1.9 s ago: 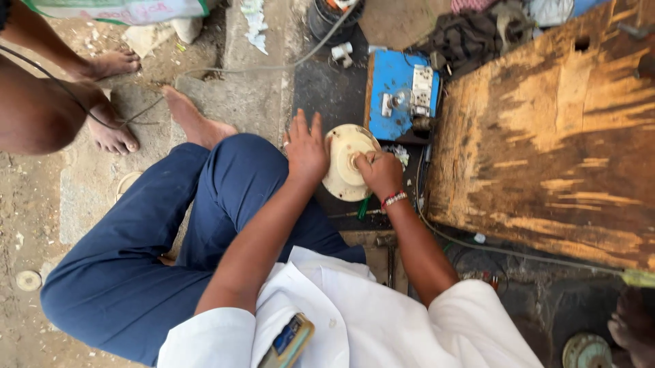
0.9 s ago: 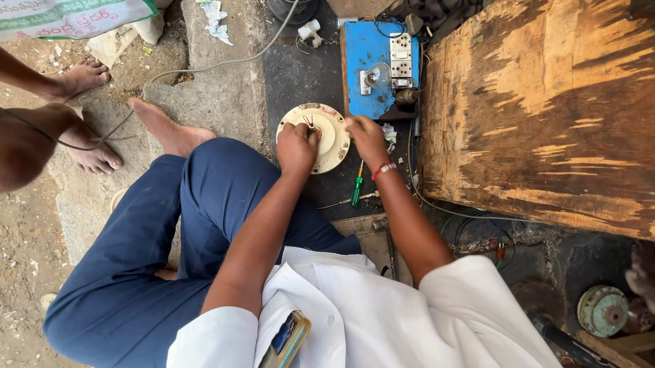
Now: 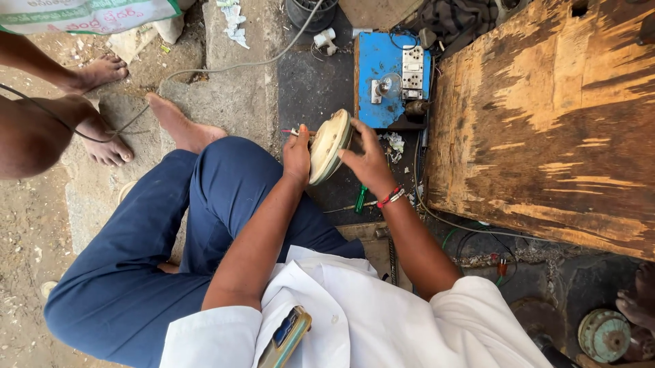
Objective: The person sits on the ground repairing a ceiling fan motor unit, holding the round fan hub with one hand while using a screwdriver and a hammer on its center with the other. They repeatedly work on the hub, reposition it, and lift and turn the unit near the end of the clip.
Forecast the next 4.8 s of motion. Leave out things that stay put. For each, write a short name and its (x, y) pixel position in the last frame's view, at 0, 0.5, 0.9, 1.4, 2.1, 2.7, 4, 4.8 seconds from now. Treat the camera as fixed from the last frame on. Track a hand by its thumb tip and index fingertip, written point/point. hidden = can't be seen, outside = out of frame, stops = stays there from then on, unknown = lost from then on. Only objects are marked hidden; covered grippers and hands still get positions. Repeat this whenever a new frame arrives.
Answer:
cream round ceiling fan motor: (330, 147) (323, 142) (320, 140) (316, 142) (325, 139) (330, 143) (323, 139) (320, 139)
green-handled screwdriver: (364, 187) (364, 187) (364, 187) (364, 185) (374, 172) (376, 167) (373, 181) (377, 170)
left hand: (304, 127)/(316, 135) (295, 124)/(309, 132) (292, 123)/(308, 132) (287, 126)/(303, 133) (300, 125)/(306, 139) (307, 129)/(306, 142) (307, 132)/(301, 132) (302, 131)/(299, 132)
right hand: (340, 151)/(353, 119) (331, 149)/(346, 115) (356, 139)/(361, 118) (353, 196)/(367, 198) (386, 184)/(387, 174) (388, 173)/(388, 167) (375, 185)/(379, 174) (382, 256)/(397, 248)

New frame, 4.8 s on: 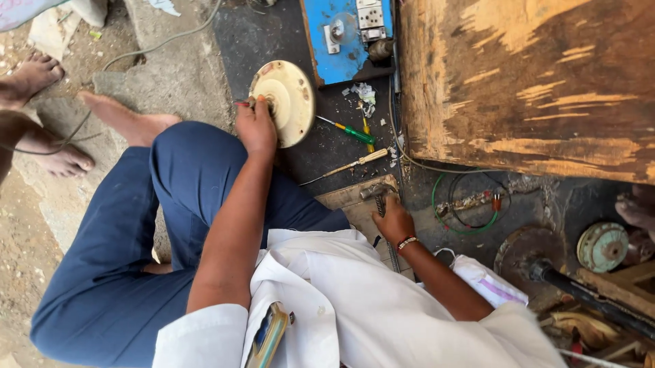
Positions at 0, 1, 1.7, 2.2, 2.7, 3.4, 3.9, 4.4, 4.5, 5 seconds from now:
metal claw hammer: (382, 208) (377, 188) (380, 111) (361, 149) (370, 110) (375, 102) (383, 117) (356, 136) (365, 152) (375, 204)
left hand: (260, 97)/(258, 99) (291, 103)/(277, 115) (266, 99)/(268, 116) (262, 103)/(267, 118) (266, 102)/(266, 121) (269, 108)/(272, 118) (262, 102)/(265, 118) (263, 99)/(265, 118) (262, 99)/(265, 115) (273, 104)/(276, 120)
right hand: (373, 213)/(387, 202) (371, 190)/(369, 193) (380, 108)/(365, 111) (355, 156)/(355, 163) (358, 114)/(357, 113) (358, 107)/(361, 117) (359, 123)/(361, 124) (344, 140)/(354, 143) (353, 154)/(356, 164) (366, 194)/(378, 205)

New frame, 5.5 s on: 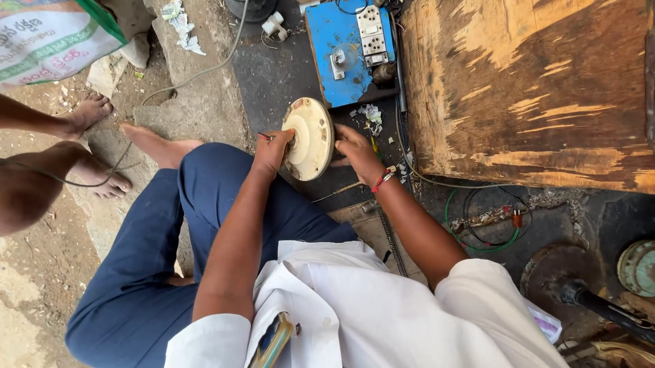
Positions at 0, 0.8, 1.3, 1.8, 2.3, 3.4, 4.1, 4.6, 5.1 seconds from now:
green-handled screwdriver: (351, 146) (351, 146) (362, 144) (384, 138) (348, 141) (347, 146) (333, 145) (355, 120) (334, 117)
left hand: (289, 131)/(288, 145) (300, 142)/(298, 147) (306, 149)/(297, 150) (303, 150)/(292, 148) (292, 143)/(278, 143) (296, 147)/(288, 134) (289, 147)/(286, 143) (289, 144)/(290, 143) (287, 141)/(287, 138)
right hand: (337, 142)/(329, 125) (355, 141)/(354, 133) (361, 152)/(367, 145) (364, 144)/(368, 136) (332, 146)/(334, 136) (329, 157)/(341, 133) (321, 155)/(328, 129) (343, 120)/(348, 111) (341, 114)/(343, 105)

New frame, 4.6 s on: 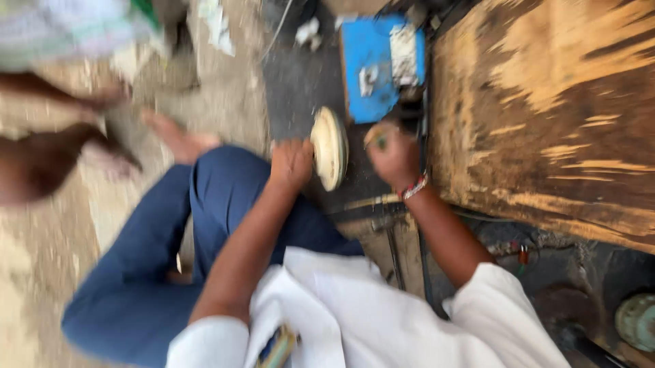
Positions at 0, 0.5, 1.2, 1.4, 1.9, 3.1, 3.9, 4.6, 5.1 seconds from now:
green-handled screwdriver: (379, 141) (357, 135) (349, 156) (354, 158) (349, 148) (354, 160) (356, 144) (378, 149) (361, 164)
right hand: (365, 139)/(372, 130) (363, 132)/(366, 124) (336, 165)/(340, 144) (339, 166)/(344, 147) (334, 152)/(343, 142) (359, 164)/(359, 153) (343, 143)/(341, 129) (373, 155)/(377, 144) (363, 157)/(360, 148)

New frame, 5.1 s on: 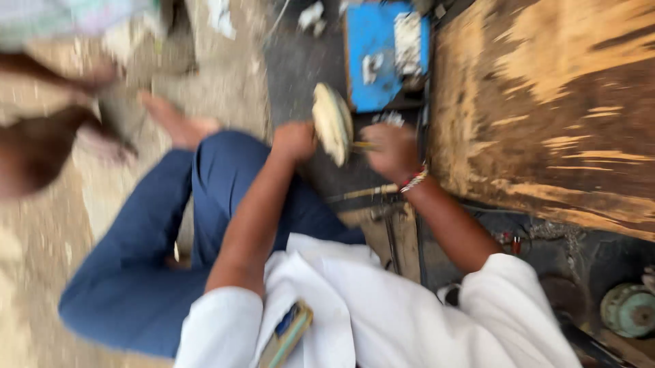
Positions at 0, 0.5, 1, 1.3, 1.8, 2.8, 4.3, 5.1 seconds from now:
cream round ceiling fan motor: (333, 124) (331, 124) (343, 141) (346, 145) (346, 136) (352, 140) (348, 136) (348, 134)
green-handled screwdriver: (368, 146) (362, 140) (377, 132) (378, 139) (394, 151) (405, 162) (407, 144) (407, 145)
left hand: (317, 136)/(313, 134) (315, 155)/(310, 151) (321, 150)/(323, 143) (328, 156)/(327, 149) (328, 147)/(325, 141) (334, 153)/(329, 148) (333, 150)/(329, 145) (340, 149)/(327, 147)
right hand: (370, 140)/(368, 130) (366, 149)/(370, 135) (367, 137)/(366, 131) (366, 147)/(364, 132) (392, 158)/(395, 146) (410, 173)/(413, 170) (407, 149)/(406, 140) (407, 154)/(408, 145)

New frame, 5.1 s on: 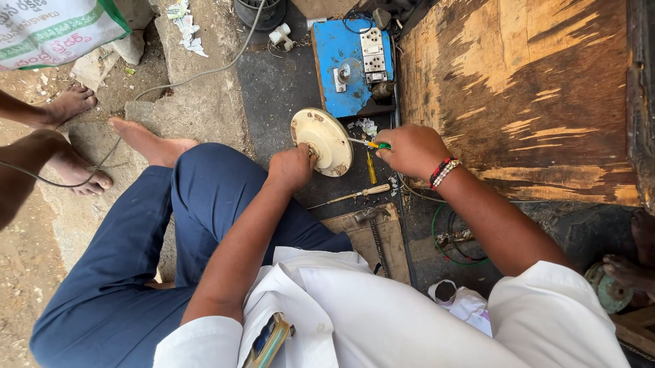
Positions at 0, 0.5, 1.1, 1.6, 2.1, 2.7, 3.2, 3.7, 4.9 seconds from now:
cream round ceiling fan motor: (321, 142) (317, 145) (312, 154) (318, 155) stops
green-handled screwdriver: (378, 145) (378, 153) (349, 156) (355, 161) (355, 159) (356, 156) (364, 166) (355, 152) (355, 152)
left hand: (315, 157)/(302, 157) (310, 158)/(300, 159) (307, 167)/(305, 167) (291, 139)/(282, 136) (294, 140)/(283, 141) (289, 137)/(280, 140) (293, 139)/(281, 139) (296, 138)/(285, 141) (298, 135)/(286, 138)
right hand: (379, 154)/(378, 145) (380, 160)/(379, 151) (337, 155)/(348, 149) (340, 159)/(348, 155) (339, 155)/(343, 157) (342, 151)/(347, 155) (353, 162)/(361, 160) (346, 104)/(346, 98) outside

